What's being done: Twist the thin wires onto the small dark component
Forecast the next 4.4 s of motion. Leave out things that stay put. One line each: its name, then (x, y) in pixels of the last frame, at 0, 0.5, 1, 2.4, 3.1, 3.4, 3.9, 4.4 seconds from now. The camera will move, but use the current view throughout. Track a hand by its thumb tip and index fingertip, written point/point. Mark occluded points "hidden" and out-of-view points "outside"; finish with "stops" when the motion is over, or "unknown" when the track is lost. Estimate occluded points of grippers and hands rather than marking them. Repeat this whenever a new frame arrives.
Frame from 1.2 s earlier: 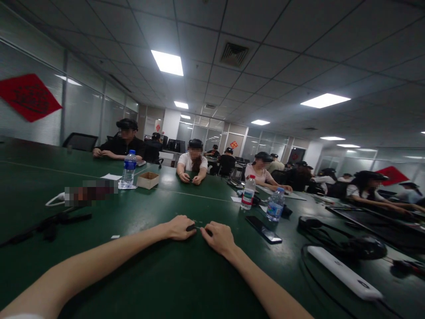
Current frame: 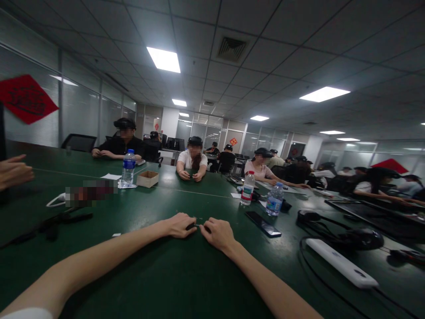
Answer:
small dark component: (191, 226) (190, 227) (191, 227) (192, 223) (193, 217) (192, 219) stops
left hand: (196, 229)/(193, 228) (196, 231)/(192, 230) (195, 231)/(191, 231) (197, 227)/(197, 224) (197, 225)/(195, 216) (199, 226)/(194, 219) (198, 226)/(196, 221) (198, 227)/(195, 222)

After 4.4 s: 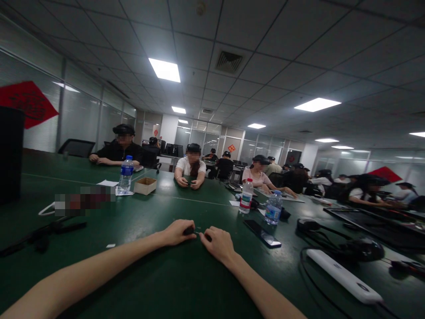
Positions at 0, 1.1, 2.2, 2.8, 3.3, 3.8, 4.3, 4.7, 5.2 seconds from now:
left hand: (195, 237)/(193, 231) (196, 236)/(191, 234) (196, 239)/(192, 238) (196, 241)/(192, 239) (195, 243)/(190, 241) (194, 244)/(192, 243) (196, 237)/(191, 238) (193, 238)/(194, 230) (197, 246)/(193, 232)

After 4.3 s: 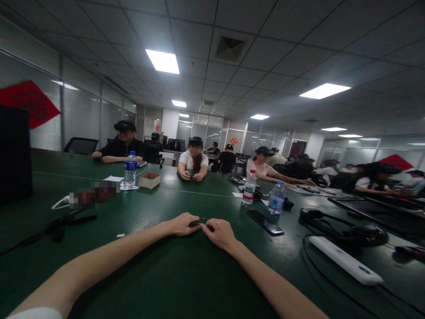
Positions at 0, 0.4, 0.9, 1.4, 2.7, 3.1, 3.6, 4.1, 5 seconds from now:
small dark component: (195, 223) (195, 219) (198, 223) (197, 222) (196, 215) stops
left hand: (201, 227)/(196, 228) (199, 228)/(199, 221) (203, 235)/(198, 223) (203, 235)/(200, 222) (197, 223)/(198, 215) (201, 223)/(196, 214) (200, 221)/(199, 217) stops

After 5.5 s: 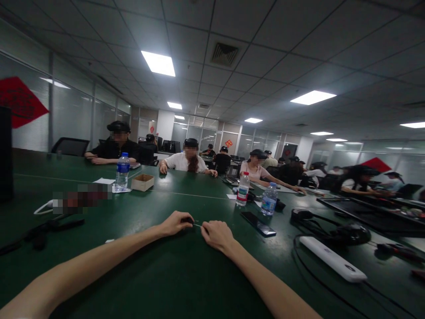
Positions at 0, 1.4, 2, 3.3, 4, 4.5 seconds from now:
small dark component: (188, 221) (190, 220) (191, 220) (186, 216) (182, 220) (183, 213)
thin wire: (199, 225) (202, 217) (199, 224) (196, 220) (206, 216) (208, 217)
left hand: (193, 225)/(194, 223) (194, 223)/(195, 224) (194, 223)/(195, 222) (191, 217)/(192, 222) (187, 213)/(186, 217) (189, 208)/(188, 209)
right hand: (202, 227)/(206, 232) (204, 219)/(205, 226) (203, 226)/(207, 233) (197, 222)/(200, 229) (207, 217)/(209, 223) (210, 219)/(213, 224)

